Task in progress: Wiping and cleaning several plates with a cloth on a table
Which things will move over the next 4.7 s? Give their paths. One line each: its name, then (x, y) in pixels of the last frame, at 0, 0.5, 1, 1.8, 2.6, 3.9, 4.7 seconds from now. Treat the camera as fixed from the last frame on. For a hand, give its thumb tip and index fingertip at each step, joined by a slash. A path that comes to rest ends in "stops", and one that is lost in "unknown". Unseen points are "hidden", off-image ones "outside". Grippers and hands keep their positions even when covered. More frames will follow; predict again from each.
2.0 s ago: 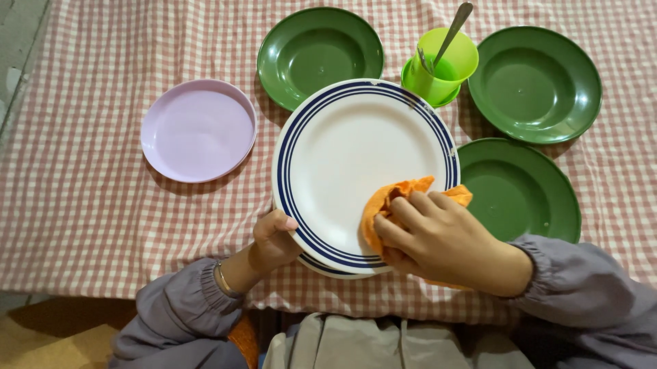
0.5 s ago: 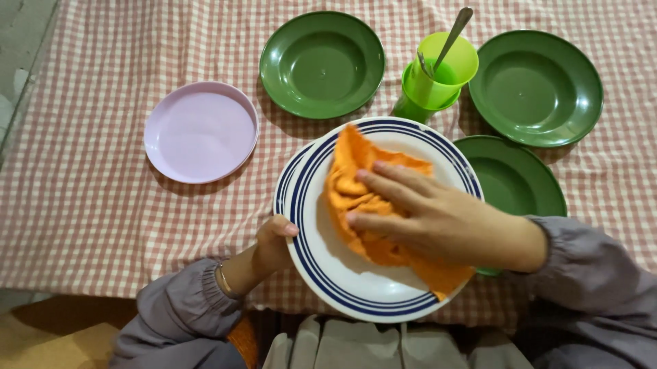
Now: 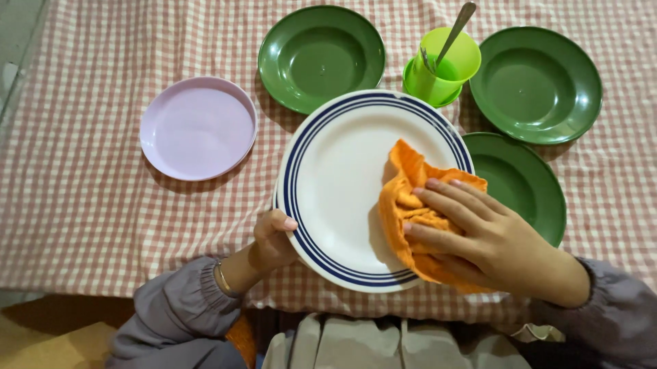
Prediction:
white plate with blue stripes: (376, 191) (378, 194) (376, 200) (398, 227) (360, 174) (371, 193) (350, 169)
orange cloth: (428, 217) (404, 219) (440, 186) (400, 174) (355, 199) (403, 141) (411, 160)
left hand: (301, 229)/(300, 215) (302, 228)/(331, 206) (294, 230)/(312, 218) (316, 230)/(341, 222) (278, 183)/(317, 165) (286, 184)/(328, 168) (281, 195)/(313, 178)
right hand: (426, 259)/(406, 229) (414, 255)/(389, 238) (436, 217)/(421, 193) (390, 213)/(371, 180) (369, 233)/(343, 211) (394, 175)/(378, 153) (403, 192)/(387, 164)

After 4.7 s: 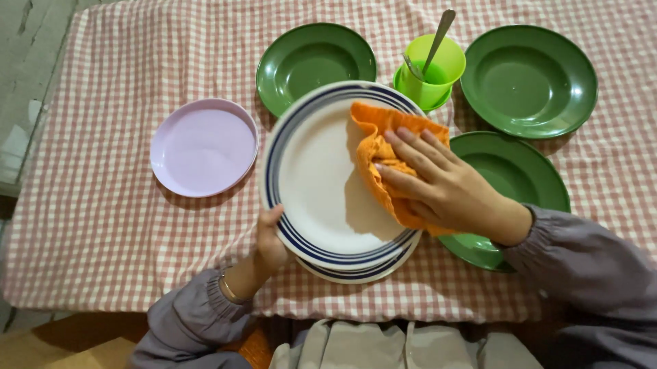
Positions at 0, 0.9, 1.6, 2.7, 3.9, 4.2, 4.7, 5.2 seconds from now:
white plate with blue stripes: (347, 176) (358, 189) (372, 161) (390, 181) (363, 155) (359, 154) (395, 213) (377, 180)
orange cloth: (400, 164) (384, 231) (472, 159) (323, 190) (390, 225) (428, 179) (368, 166) (338, 235)
left hand: (280, 206)/(311, 188) (267, 191)/(312, 171) (305, 194)/(299, 165) (307, 200)/(334, 179) (274, 179)/(313, 164) (264, 183)/(307, 163) (303, 204)/(350, 192) (280, 191)/(342, 186)
right hand: (396, 196)/(377, 170) (404, 248)/(382, 261) (443, 197)/(405, 161) (337, 243)/(309, 212) (406, 265)/(400, 246) (427, 239)/(437, 212) (362, 208)/(340, 182) (360, 267)/(345, 267)

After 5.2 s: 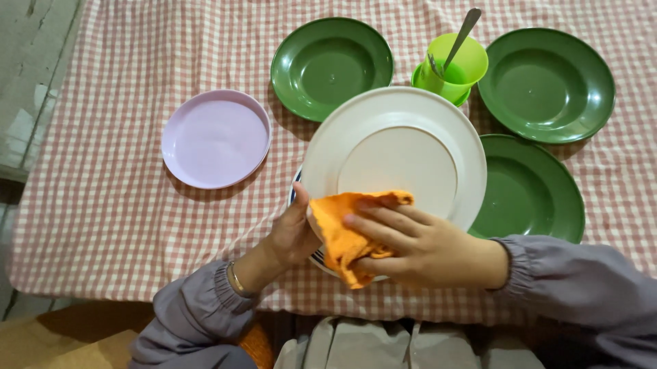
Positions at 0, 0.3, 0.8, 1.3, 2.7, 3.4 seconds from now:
white plate with blue stripes: (394, 177) (395, 184) (397, 189) (388, 175) (398, 233) (378, 212)
orange cloth: (354, 232) (419, 207) (376, 252) (443, 199) (588, 161) (641, 160)
left hand: (296, 184)/(357, 182) (299, 188)/(349, 175) (299, 194)/(352, 181) (290, 216)/(338, 199) (372, 291)/(394, 301) (357, 260)/(378, 273)
right hand: (375, 264)/(361, 263) (411, 254)/(401, 232) (399, 284)/(385, 278) (444, 244)/(438, 229) (642, 177)/(635, 141) (584, 136)/(610, 139)

